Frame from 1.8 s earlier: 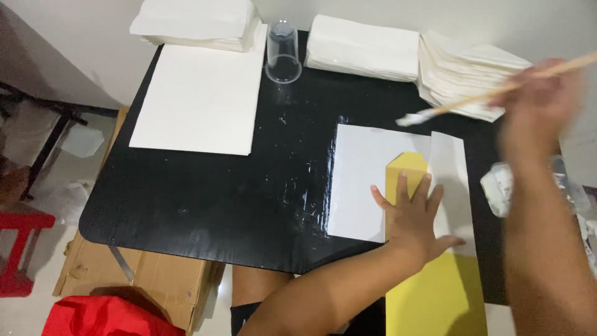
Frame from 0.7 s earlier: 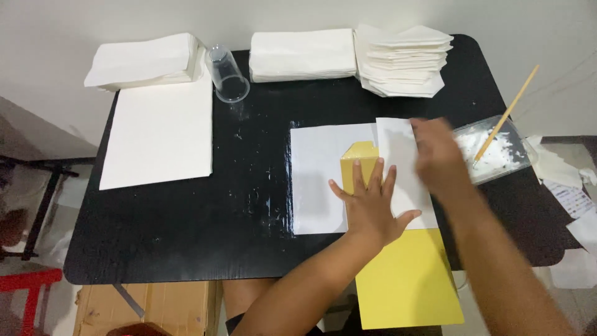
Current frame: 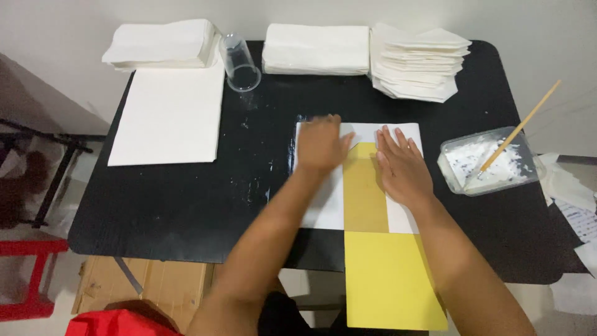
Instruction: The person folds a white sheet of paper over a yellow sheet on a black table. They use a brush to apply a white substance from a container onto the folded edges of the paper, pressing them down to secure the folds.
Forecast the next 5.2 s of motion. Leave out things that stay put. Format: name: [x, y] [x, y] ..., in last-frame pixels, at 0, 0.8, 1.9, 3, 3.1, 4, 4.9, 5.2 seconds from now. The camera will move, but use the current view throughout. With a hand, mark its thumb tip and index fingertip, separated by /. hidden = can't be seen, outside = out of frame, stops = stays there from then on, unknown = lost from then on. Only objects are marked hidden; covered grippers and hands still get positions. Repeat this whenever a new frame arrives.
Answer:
white paper sheet: [359, 177] [351, 174] [350, 168] [357, 170] [359, 169] [360, 174] [381, 167] [379, 167]
left hand: [351, 136]/[337, 121] [313, 131]/[319, 125] [322, 156]/[296, 124] [302, 210]/[276, 175] [306, 211]/[281, 175] [333, 230]/[287, 197] [370, 225]/[376, 196] [381, 235]/[388, 210]
right hand: [379, 151]/[378, 133] [381, 151]/[379, 133] [381, 151]/[383, 133] [377, 155]/[382, 135] [378, 155]/[383, 135] [401, 154]/[394, 130] [419, 151]/[408, 119] [406, 147]/[405, 123]

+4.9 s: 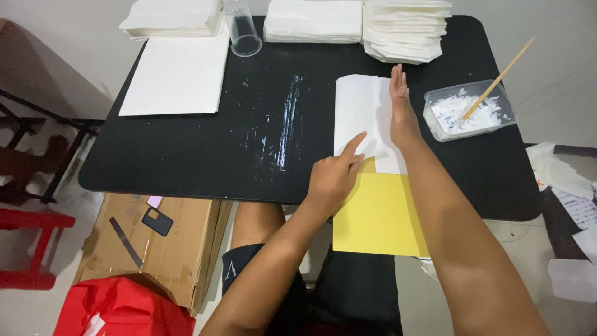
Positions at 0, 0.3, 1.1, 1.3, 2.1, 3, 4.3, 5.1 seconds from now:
yellow sheet: [378, 210] [378, 210] [378, 210] [378, 210] [378, 210] [378, 210] [378, 210] [379, 222]
left hand: [357, 163]/[363, 135] [367, 171]/[374, 149] [369, 174]/[377, 153] [368, 174]/[377, 155] [390, 144]/[381, 108] [375, 103]/[373, 87] [373, 107]/[375, 83] [381, 130]/[381, 111]
right hand: [402, 91]/[394, 70] [391, 89]/[392, 74] [390, 92]/[394, 73] [396, 88]/[390, 75] [412, 85]/[399, 70] [382, 108]/[381, 108] [373, 216]/[378, 174] [388, 268]/[383, 219]

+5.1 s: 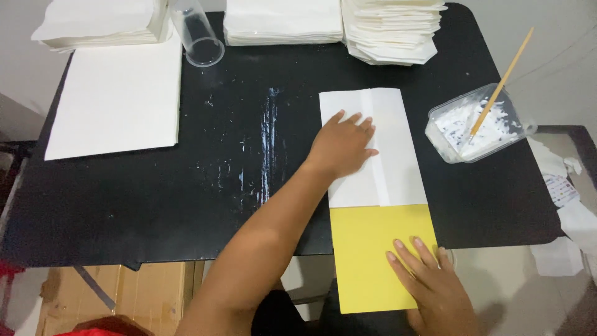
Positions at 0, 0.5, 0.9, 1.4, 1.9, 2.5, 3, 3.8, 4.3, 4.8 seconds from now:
white paper sheet: [371, 148] [350, 156] [343, 154] [343, 154] [343, 154] [343, 154] [343, 154] [347, 148] [340, 146] [339, 147]
yellow sheet: [382, 256] [364, 266] [356, 262] [356, 262] [356, 262] [356, 262] [356, 262] [362, 260] [361, 252] [360, 251]
left hand: [376, 151]/[374, 126] [357, 190]/[350, 158] [340, 200]/[340, 171] [338, 202]/[338, 175] [362, 228]/[339, 233] [359, 142]/[350, 112] [384, 242]/[372, 190] [317, 130]/[292, 110] [311, 125]/[304, 113] [312, 123]/[303, 113]
right hand: [397, 308]/[390, 259] [374, 310]/[370, 272] [398, 258]/[377, 228] [345, 123]/[336, 108] [340, 134]/[341, 106] [363, 110]/[352, 97] [364, 109]/[352, 98] [369, 123]/[387, 109] [363, 120]/[366, 110] [355, 120]/[359, 109]

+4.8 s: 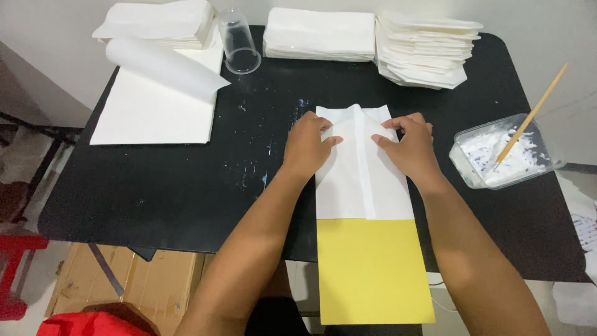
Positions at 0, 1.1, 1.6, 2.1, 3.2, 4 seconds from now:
left hand: [337, 138]/[329, 127] [337, 146]/[347, 136] [343, 162]/[358, 142] [348, 145]/[369, 135] [363, 149]/[354, 115] [366, 162]/[366, 147]
right hand: [379, 139]/[384, 129] [381, 150]/[373, 138] [379, 143]/[369, 128] [375, 157]/[377, 120] [382, 149]/[374, 133] [386, 139]/[373, 127]

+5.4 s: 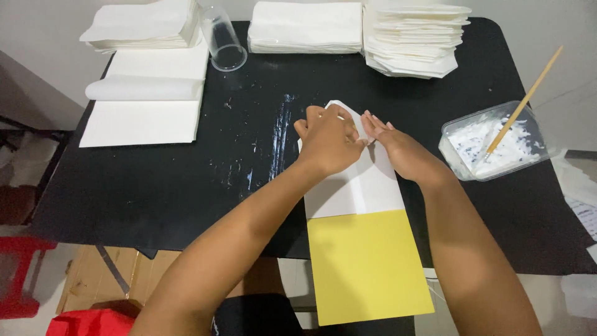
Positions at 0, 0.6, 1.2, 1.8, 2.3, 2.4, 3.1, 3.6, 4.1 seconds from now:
left hand: [364, 144]/[356, 145] [336, 143]/[329, 123] [339, 165]/[339, 140] [337, 159]/[345, 141] [336, 173]/[344, 161] [338, 169]/[343, 161] [342, 162]/[341, 152] [346, 166]/[349, 162] [350, 151]/[346, 136]
right hand: [376, 130]/[364, 119] [354, 130]/[354, 115] [348, 147]/[352, 122] [358, 135]/[362, 117] [356, 134]/[362, 120] [357, 135]/[363, 120] [358, 131]/[363, 120] stops

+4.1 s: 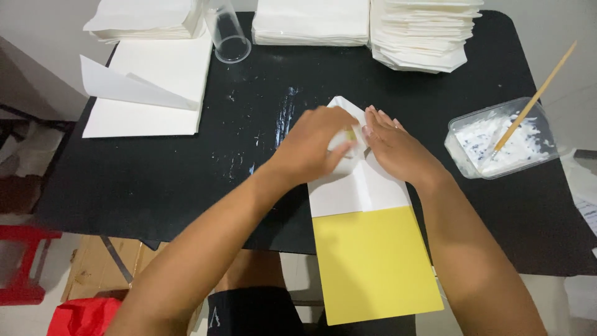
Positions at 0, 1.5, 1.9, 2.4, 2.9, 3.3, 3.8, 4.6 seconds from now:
left hand: [354, 145]/[351, 130] [331, 157]/[334, 149] [359, 122]/[361, 101] [359, 155]/[365, 122] [362, 164]/[356, 158] [363, 147]/[363, 118] [344, 177]/[352, 151] [346, 166]/[348, 156]
right hand: [368, 127]/[368, 114] [346, 154]/[361, 115] [345, 159]/[363, 115] [359, 129]/[367, 115] [365, 122]/[367, 115] [369, 120]/[369, 115] [372, 128]/[369, 114] [353, 172]/[348, 145]

